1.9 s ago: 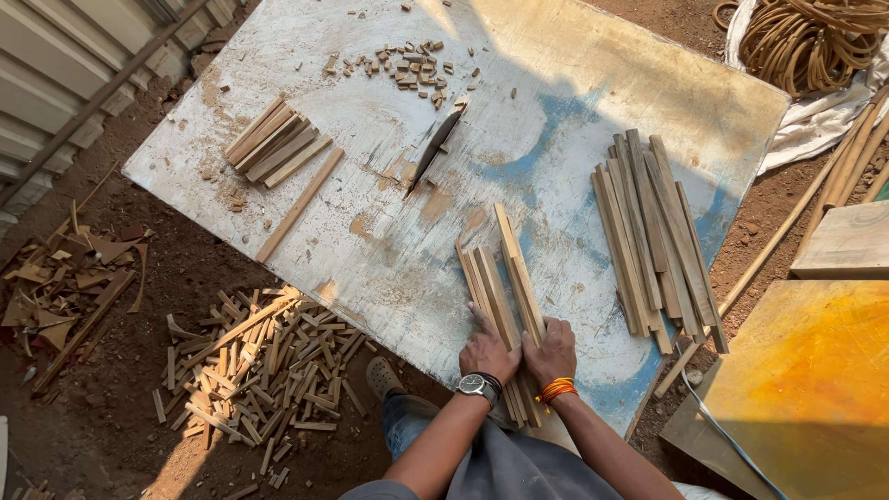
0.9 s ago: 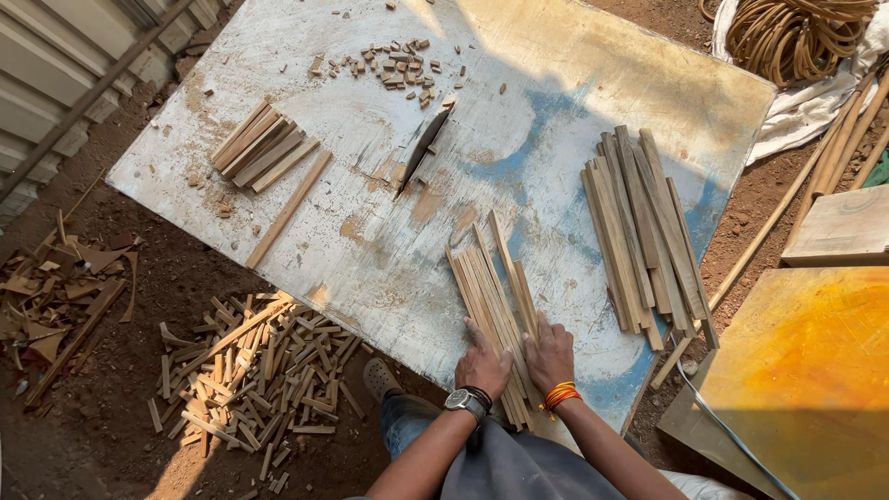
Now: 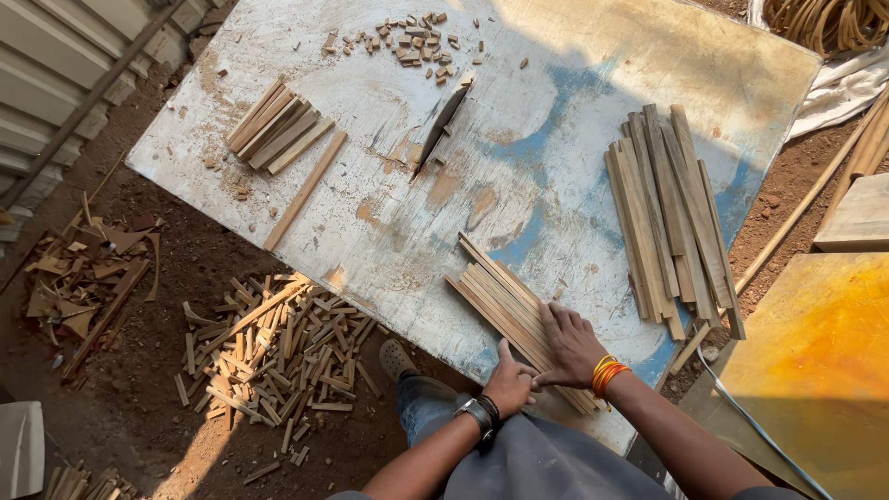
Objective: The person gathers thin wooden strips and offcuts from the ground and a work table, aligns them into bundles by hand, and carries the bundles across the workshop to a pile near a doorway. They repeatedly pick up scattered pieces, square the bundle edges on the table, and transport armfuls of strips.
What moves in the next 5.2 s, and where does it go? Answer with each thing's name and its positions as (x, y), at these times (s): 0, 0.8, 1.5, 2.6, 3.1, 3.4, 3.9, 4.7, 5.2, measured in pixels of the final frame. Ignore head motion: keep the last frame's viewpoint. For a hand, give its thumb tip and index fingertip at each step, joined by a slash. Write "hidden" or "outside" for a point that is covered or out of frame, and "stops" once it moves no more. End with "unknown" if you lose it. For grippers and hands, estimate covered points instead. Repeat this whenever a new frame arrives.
bundle of thin wooden strips: (521, 322) (520, 342) (529, 350) (534, 359) (537, 352) (533, 348) (550, 350) (557, 353) (527, 333)
left hand: (524, 377)/(499, 342) (424, 295)/(433, 282) (484, 282)/(457, 225) (466, 366)/(466, 289) (473, 361)/(471, 294) (468, 370)/(445, 286) (493, 371)/(478, 289) (498, 372)/(488, 290) (441, 344)/(410, 308)
right hand: (538, 386)/(543, 300) (544, 350)/(542, 312) (575, 306)/(571, 297) (560, 335)/(561, 326) (539, 402)/(547, 325) (542, 393)/(562, 331) (556, 392)/(579, 333) (561, 396)/(580, 339) (531, 374)/(550, 318)

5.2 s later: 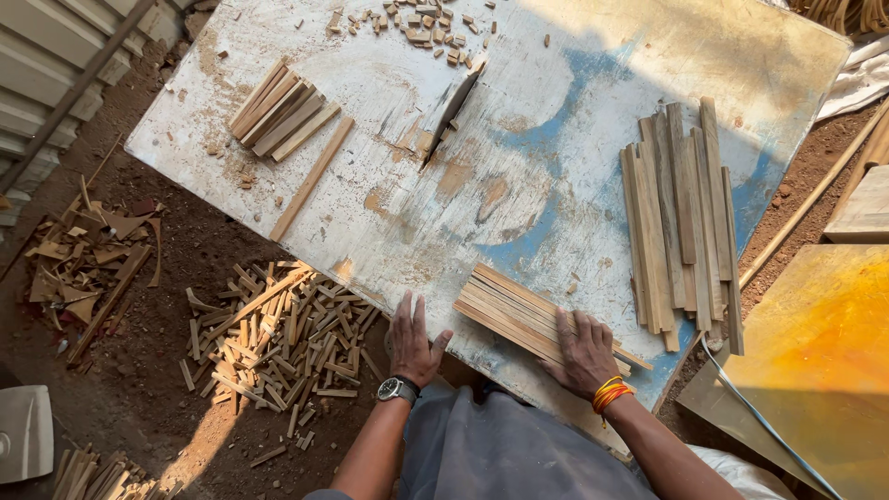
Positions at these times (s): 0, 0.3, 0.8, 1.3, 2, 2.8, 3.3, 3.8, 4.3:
bundle of thin wooden strips: (539, 322) (485, 265) (500, 223) (504, 216) (516, 195) (525, 173) (444, 255) (382, 229) (397, 223)
left hand: (451, 333)/(420, 295) (394, 360)/(373, 337) (379, 307)/(357, 297) (385, 312)/(373, 320) (384, 317)/(371, 329) (388, 308)/(374, 315) (342, 287)/(346, 288) (343, 251)/(363, 182) (344, 234)/(368, 177)
right hand: (542, 363)/(562, 307) (489, 303)/(511, 247) (502, 261)/(529, 208) (509, 258)/(534, 205) (523, 238)/(546, 185) (536, 216)/(563, 165) (471, 303)/(484, 245) (401, 274)/(422, 220) (440, 288)/(472, 236)

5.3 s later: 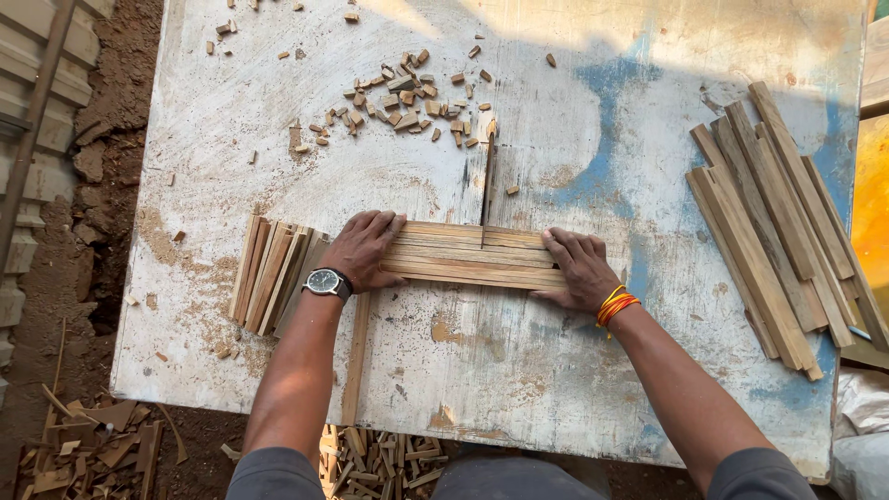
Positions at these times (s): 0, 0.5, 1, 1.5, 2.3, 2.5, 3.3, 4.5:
bundle of thin wooden strips: (475, 257) (473, 238) (468, 225) (309, 214) (251, 269) stops
bunch of short wooden offcuts: hidden hidden hidden (534, 277) (468, 400) (458, 417) (417, 486) (425, 276)
left hand: (401, 286)/(401, 214) (404, 267)/(402, 196) (405, 257)/(401, 185) (342, 244)/(271, 222) (452, 469)/(445, 442) (442, 498)/(419, 461) outside/(371, 481) (394, 305)/(415, 240)
right hand: (534, 297)/(546, 233) (534, 282)/(548, 217) (538, 268)/(552, 202) (547, 314)/(557, 255) (493, 407)/(490, 346) (463, 450)/(424, 398) (493, 483)/(476, 410) outside/(657, 474)

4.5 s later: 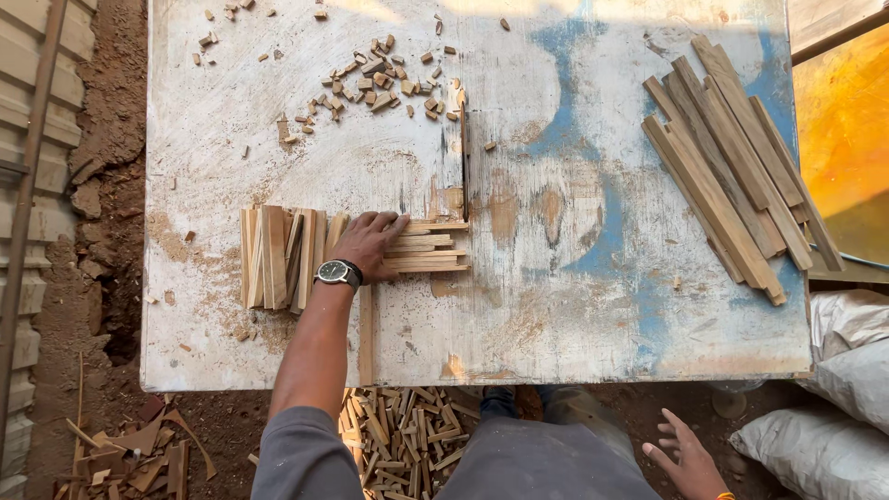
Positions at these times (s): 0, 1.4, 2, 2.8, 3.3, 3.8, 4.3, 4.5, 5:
bunch of short wooden offcuts: (420, 246) (422, 191) (405, 390) outside hidden hidden hidden hidden hidden
pile of long wooden strips: (733, 169) (733, 169) (733, 169) (733, 169) (733, 169) (733, 169) (733, 169) (733, 169) (686, 193)
single flat wooden stick: hidden hidden hidden hidden outside (373, 397) hidden hidden hidden
left hand: (394, 277)/(406, 214) (395, 224)/(400, 160) (422, 421)/(350, 390) outside outside (391, 425)/(373, 410) (315, 287)/(283, 274) (415, 342)/(393, 326) (682, 277)/(632, 253)
right hand: (642, 439)/(664, 406) (639, 436)/(658, 410) (476, 363)/(459, 321) (304, 478)/(306, 454) outside (428, 384)/(422, 330) (679, 337)/(703, 306) (722, 269)/(759, 238) (689, 200)/(711, 166)

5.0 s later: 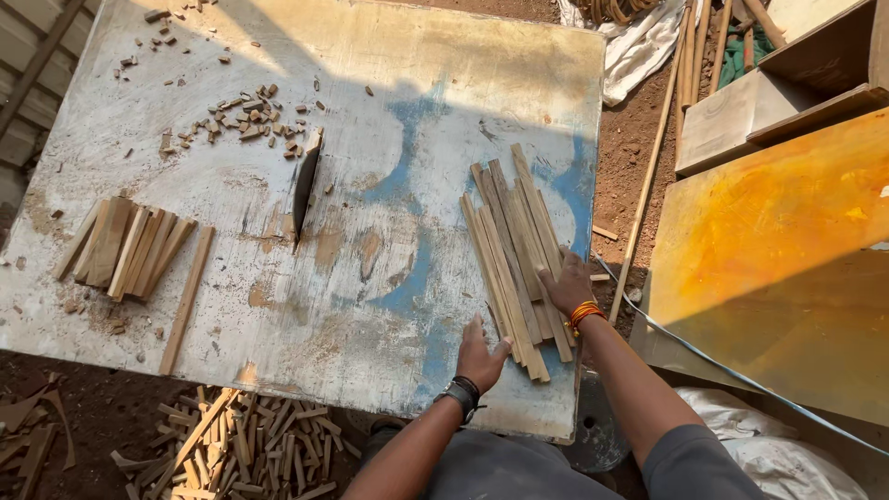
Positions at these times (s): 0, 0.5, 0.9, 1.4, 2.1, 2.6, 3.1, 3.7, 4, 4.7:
pile of long wooden strips: (522, 264) (504, 266) (507, 279) (499, 294) (515, 251) (513, 265) stops
bundle of long narrow wooden strips: hidden hidden hidden hidden (449, 315) (443, 343) (437, 355) (432, 348) stops
left hand: (510, 340)/(476, 311) (513, 302)/(463, 296) (512, 303)/(480, 291) (502, 309)/(473, 294) (474, 325)/(437, 304) (446, 354)/(422, 340) (451, 381)/(420, 365) (443, 375)/(410, 359) (442, 375)/(407, 353) (438, 373)/(393, 354)
right hand: (537, 272)/(563, 247) (513, 280)/(540, 254) (509, 292)/(518, 279) (510, 299)/(514, 286) (483, 280)/(507, 232) (443, 335)/(442, 327) (438, 360)/(439, 338) (433, 344)/(436, 328) (430, 342)/(432, 331) (446, 347)/(449, 341)

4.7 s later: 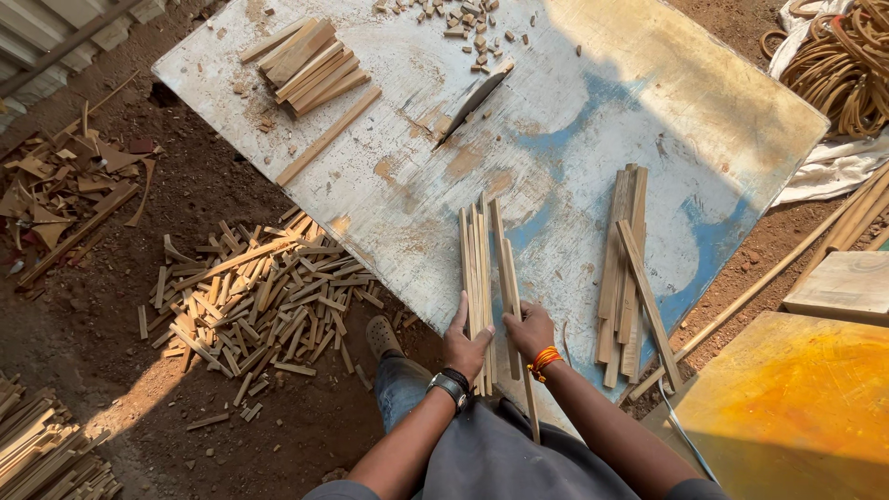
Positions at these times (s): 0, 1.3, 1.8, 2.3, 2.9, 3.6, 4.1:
bundle of long narrow wooden strips: (493, 306) (487, 298) (445, 284) (461, 300) (483, 317) (486, 319) (494, 244)
left hand: (493, 329)/(463, 290) (472, 332)/(467, 300) (375, 287)/(357, 253) (393, 298)/(397, 231) (420, 315)/(428, 250) (414, 294)/(416, 255) (364, 291)/(365, 255)
right hand: (507, 314)/(509, 311) (475, 331)/(507, 281) (453, 320)/(456, 264) (465, 336)/(491, 295) (487, 353)/(518, 312) (481, 347)/(515, 313) (486, 268)/(519, 238)

